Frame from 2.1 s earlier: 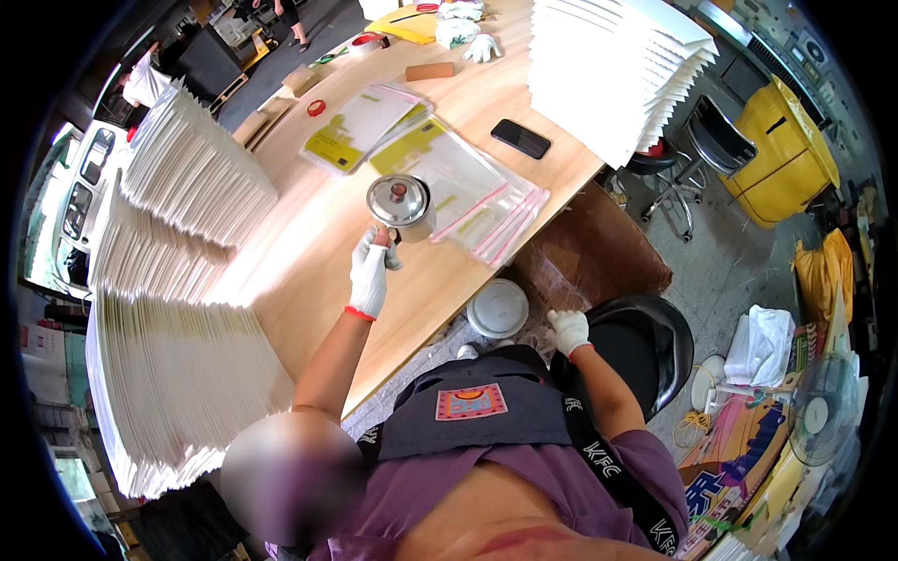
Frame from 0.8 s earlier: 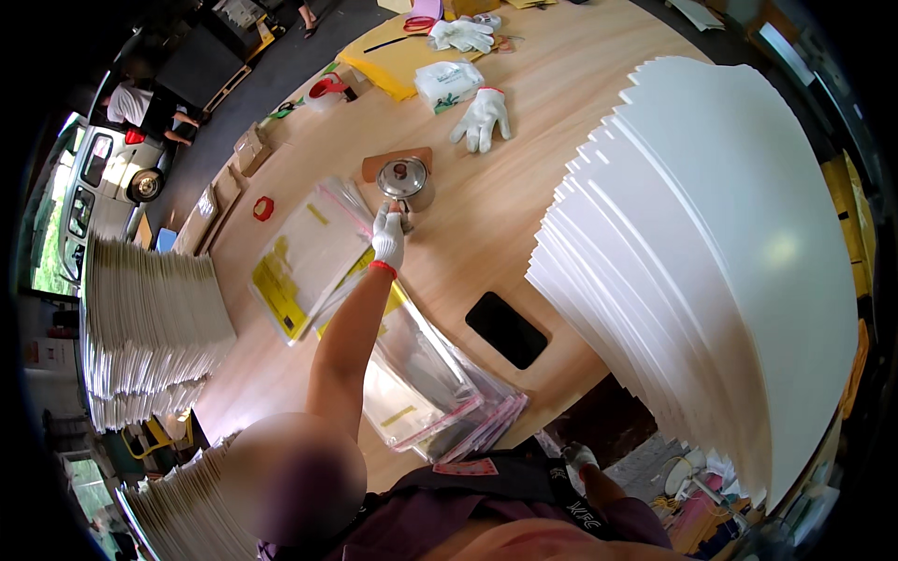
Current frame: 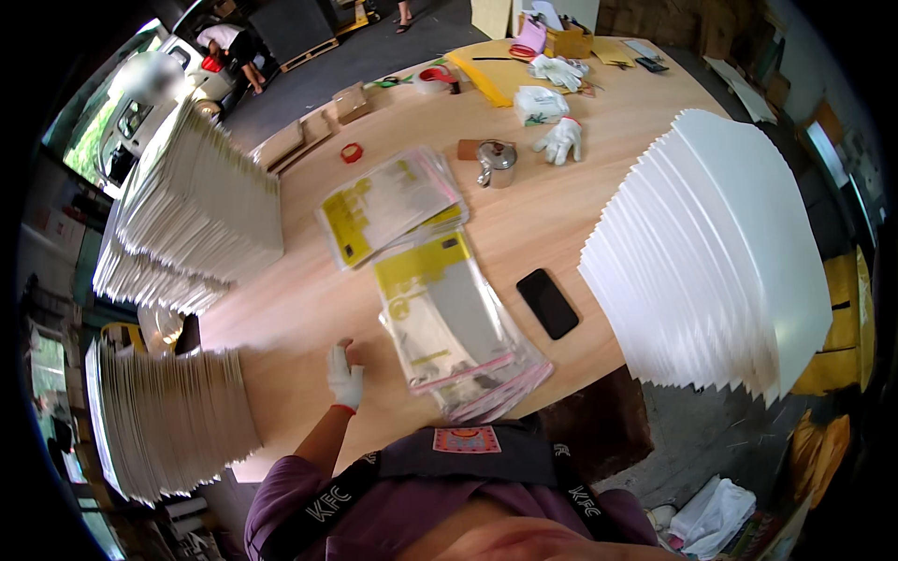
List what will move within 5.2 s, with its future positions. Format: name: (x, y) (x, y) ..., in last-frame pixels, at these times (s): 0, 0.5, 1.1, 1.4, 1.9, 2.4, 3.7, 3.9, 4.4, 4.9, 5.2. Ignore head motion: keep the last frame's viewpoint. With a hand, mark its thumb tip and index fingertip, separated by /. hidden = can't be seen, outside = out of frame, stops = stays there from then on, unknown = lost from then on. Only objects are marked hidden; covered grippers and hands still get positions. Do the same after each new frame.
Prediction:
black round stool: hidden (582, 520) (552, 542) (568, 534) hidden hidden hidden hidden hidden hidden hidden
left hand: (357, 358)/(351, 342) (353, 398)/(349, 386) (350, 397)/(350, 383) (355, 409)/(355, 390) (362, 418)/(366, 405) (371, 420)/(371, 399) (435, 478)/(429, 476) (444, 528)/(443, 524) (443, 415)/(445, 404) (453, 381)/(445, 379) (425, 370)/(424, 362)
right hand: (553, 459)/(551, 457) (528, 477)/(533, 472) (507, 483)/(512, 479) (516, 485)/(523, 482) (542, 503)/(547, 498) (566, 472)/(556, 468) (580, 493)/(572, 480) (579, 490)/(573, 484) (462, 370)/(450, 354) (473, 338)/(453, 331) (462, 338)/(447, 332)

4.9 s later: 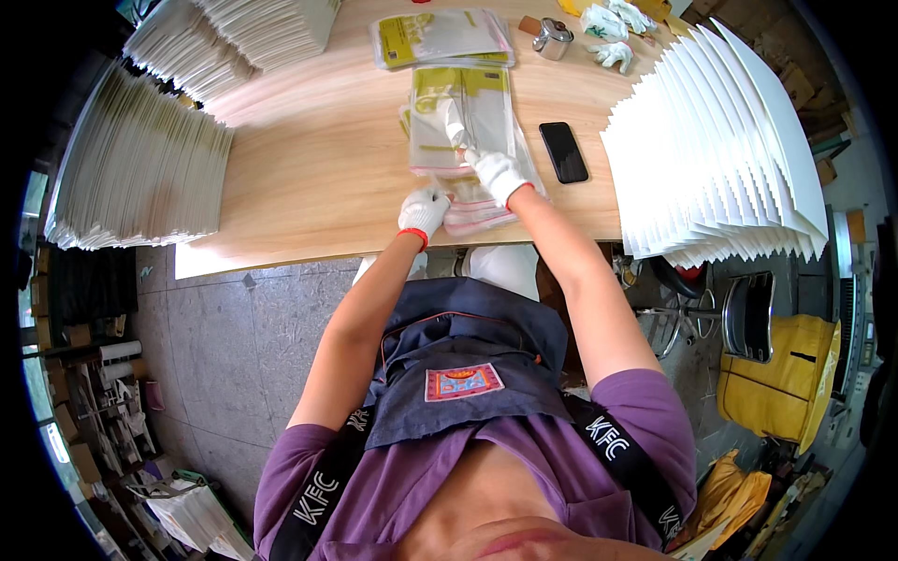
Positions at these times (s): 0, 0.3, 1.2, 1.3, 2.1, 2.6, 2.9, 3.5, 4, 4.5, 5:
white board: hidden hidden (798, 142) (788, 136) (788, 157) (540, 279) (523, 252) (525, 240) (514, 248) (479, 185) (476, 183)
clear and yellow plastic bag: hidden hidden hidden hidden (466, 140) (456, 140) (454, 139) (460, 137) (456, 148) (473, 170) (473, 173)
left hand: (445, 198)/(436, 197) (422, 177)/(421, 174) (433, 225)/(437, 200) (436, 225)/(436, 199) (474, 203)/(477, 189) (453, 178)/(461, 173) (437, 193)/(449, 182) (432, 186)/(456, 171) (469, 211)/(455, 194) (482, 270)/(485, 264) (425, 267)/(434, 265)
right hand: (480, 165)/(462, 153) (476, 145)/(462, 139) (798, 212)/(805, 199) (794, 203)/(797, 196) (823, 255)/(817, 255) (630, 295)/(618, 275) (576, 291)/(573, 273) (572, 290)/(570, 283) (562, 306)/(555, 298) (515, 258)/(505, 248) (453, 270)/(452, 266)

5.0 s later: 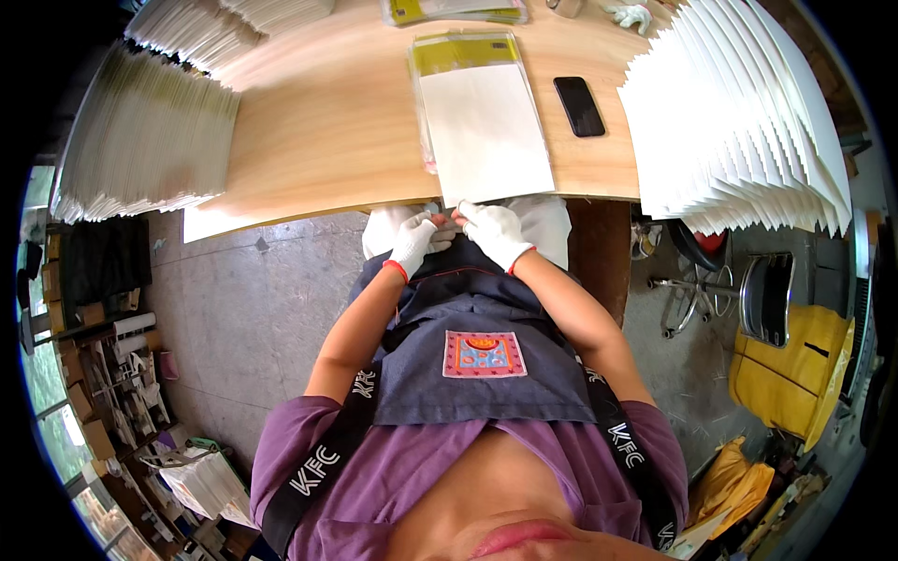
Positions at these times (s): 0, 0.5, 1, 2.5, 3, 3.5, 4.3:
white board: (487, 133) (485, 130) (489, 134) (413, 125) (314, 153) stops
white board: hidden hidden hidden hidden hidden (816, 84) (826, 133)
clear and yellow plastic bag: (484, 123) (483, 122) (489, 131) (413, 125) (314, 153) stops
left hand: (435, 219)/(444, 218) (444, 210)/(452, 212) (443, 215)/(438, 214) (352, 183)/(359, 185) (272, 210)/(274, 205) (284, 196)/(272, 177) (445, 158)/(450, 145)
right hand: (462, 221)/(462, 217) (455, 216)/(458, 206) (617, 305)/(617, 305) (515, 198)/(503, 202) (677, 177)/(676, 166) (819, 165)/(827, 155) (847, 236)/(845, 219)

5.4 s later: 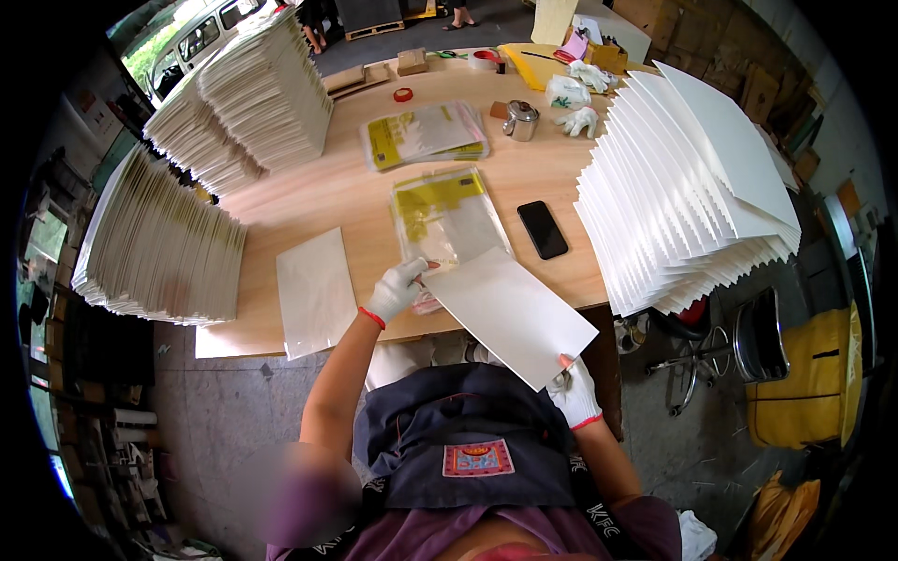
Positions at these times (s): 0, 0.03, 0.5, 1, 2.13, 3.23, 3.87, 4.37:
white board: (509, 314) (511, 314) (507, 322) (471, 289) (453, 269) (443, 286) (316, 287) (321, 295)
clear and yellow plastic bag: (449, 227) (450, 227) (445, 239) (460, 267) (453, 269) (443, 286) (316, 287) (321, 295)
left hand: (413, 281)/(425, 276) (414, 281)/(426, 276) (441, 306)/(426, 286) (480, 350)/(482, 340) (427, 353)/(435, 351) (408, 349)/(406, 346) (284, 344)/(281, 331) (285, 351)/(283, 340)
right hand: (562, 354)/(558, 348) (562, 354)/(558, 348) (560, 365)/(552, 363) (507, 352)/(501, 344) (439, 356)/(442, 346) (507, 321)/(518, 325) (422, 335)/(417, 334) (714, 249)/(713, 233)

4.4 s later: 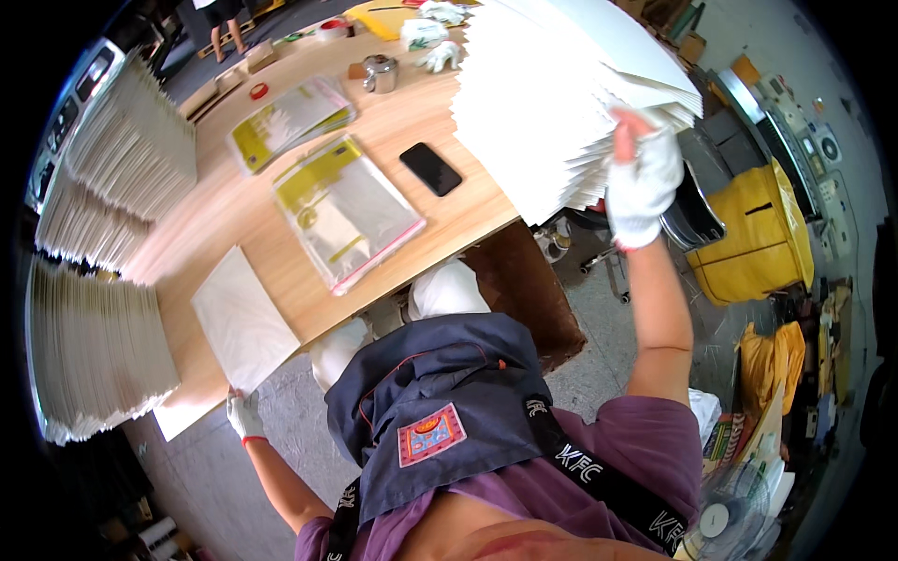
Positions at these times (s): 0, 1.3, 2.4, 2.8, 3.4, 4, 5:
white board: (610, 35) (648, 60) (437, 265) (423, 277) (364, 237) stops
clear and yellow plastic bag: hidden (342, 205) (340, 199) (342, 216) (362, 234) stops
left hand: (236, 391)/(230, 381) (352, 267)/(349, 254) (333, 264)/(346, 251) (398, 261)/(383, 245) (393, 317)/(400, 310) (338, 323)/(371, 325) (341, 329)/(350, 327)
right hand: (614, 127)/(608, 112) (714, 122)/(706, 116) (500, 292)/(493, 286) (492, 306)/(480, 305) (408, 303)/(395, 307) (379, 317)/(380, 313) (392, 295)/(393, 297)

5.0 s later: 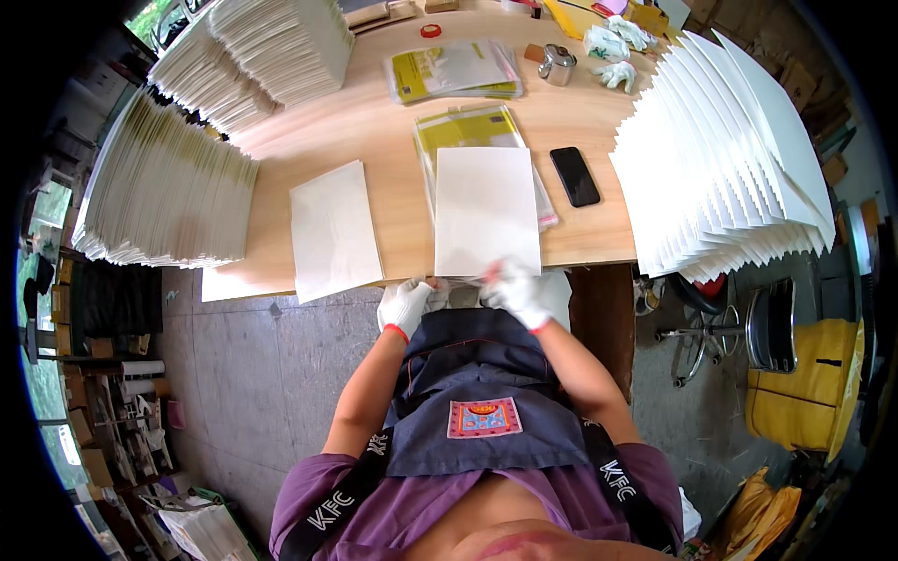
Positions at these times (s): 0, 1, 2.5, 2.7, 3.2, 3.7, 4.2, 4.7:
white board: (485, 210) (472, 224) (336, 230) stops
white board: hidden hidden (791, 127) (791, 119) (797, 163) (745, 166) (551, 282) (548, 269)
clear and yellow plastic bag: (485, 210) (472, 224) (336, 230) stops
left hand: (425, 283)/(434, 285) (428, 292)/(425, 292) (284, 286)/(273, 276) (312, 270)/(308, 255) (427, 252)/(427, 236) (458, 233)/(460, 213) (448, 228)/(455, 216) (456, 227)/(474, 212)
right hand: (490, 275)/(490, 278) (524, 283)/(529, 280) (798, 187)/(805, 171) (787, 174)/(792, 160) (840, 306)/(820, 290) (803, 278)/(801, 252) (606, 322)/(599, 310) (588, 320)/(583, 318)

